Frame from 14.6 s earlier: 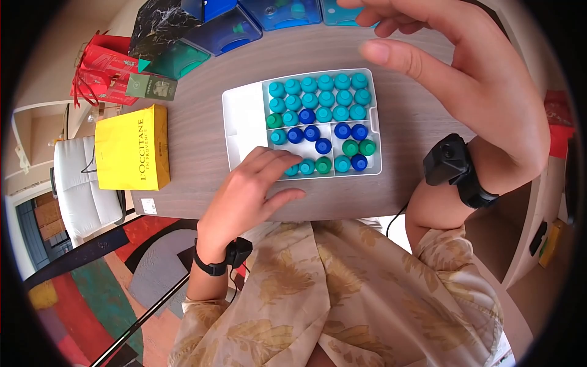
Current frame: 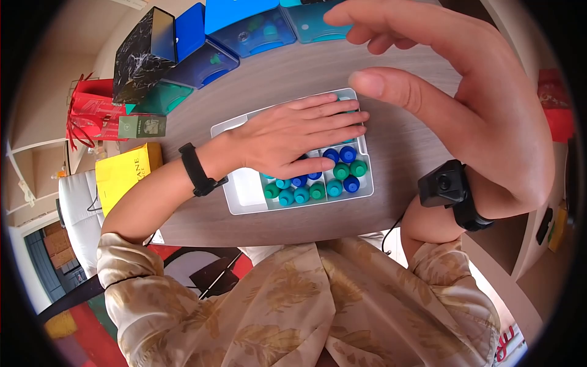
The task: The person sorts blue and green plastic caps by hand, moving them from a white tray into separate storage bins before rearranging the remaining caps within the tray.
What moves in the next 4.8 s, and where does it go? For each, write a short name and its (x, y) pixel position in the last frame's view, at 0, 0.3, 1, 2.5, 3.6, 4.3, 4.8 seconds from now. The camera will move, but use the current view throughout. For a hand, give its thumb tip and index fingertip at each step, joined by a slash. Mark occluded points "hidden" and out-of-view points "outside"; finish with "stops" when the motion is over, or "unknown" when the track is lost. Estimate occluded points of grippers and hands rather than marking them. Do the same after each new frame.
white compartment tray: (293, 156) (293, 156) (293, 156) (268, 134) (269, 128) stops
teal plastic cap: hidden hidden (244, 130) (244, 130) (239, 112) (243, 111) (243, 111)
left hand: (331, 167)/(362, 128) (326, 169)/(355, 131) (220, 106)/(234, 79) (199, 126)/(200, 118) (228, 116)/(228, 108) (225, 114)/(228, 99) (212, 111)/(214, 100)

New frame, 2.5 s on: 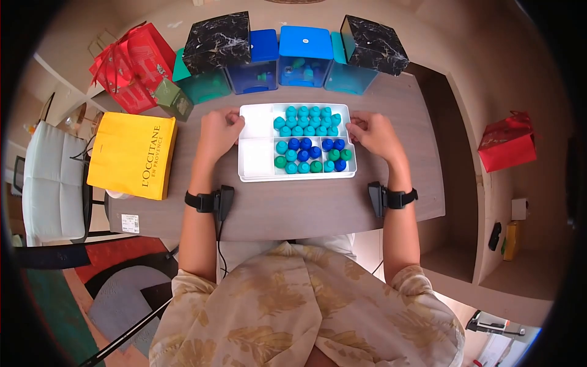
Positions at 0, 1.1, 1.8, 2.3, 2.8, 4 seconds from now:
teal plastic cap: (336, 119) (336, 119) (336, 119) (336, 119) (334, 110) (323, 109)
left hand: (242, 118)/(241, 114) (279, 116)/(279, 110) (280, 113)/(281, 105) (271, 107)/(270, 101) (255, 98)/(256, 98) unknown
right hand: (352, 125)/(350, 118) (339, 103)/(336, 101) (336, 100)/(332, 93) (338, 104)/(334, 96) (343, 111)/(340, 104) (338, 106)/(333, 101)

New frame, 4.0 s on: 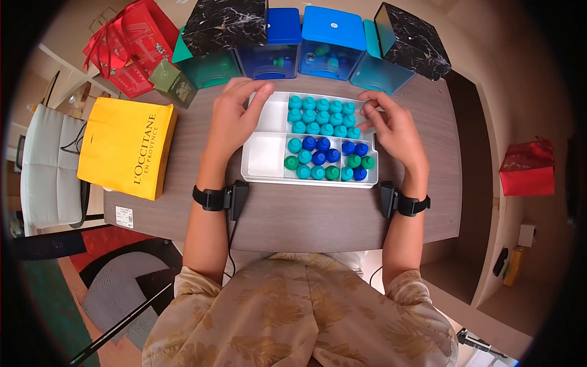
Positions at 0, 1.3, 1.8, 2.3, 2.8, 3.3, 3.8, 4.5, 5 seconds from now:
right hand: (368, 107)/(362, 100) (364, 120)/(360, 103) (369, 111)/(362, 100) (367, 106)/(360, 96) (366, 107)/(358, 95) (366, 104)/(360, 93) (359, 111)/(347, 95) (357, 110)/(347, 93) (362, 96)/(351, 91)

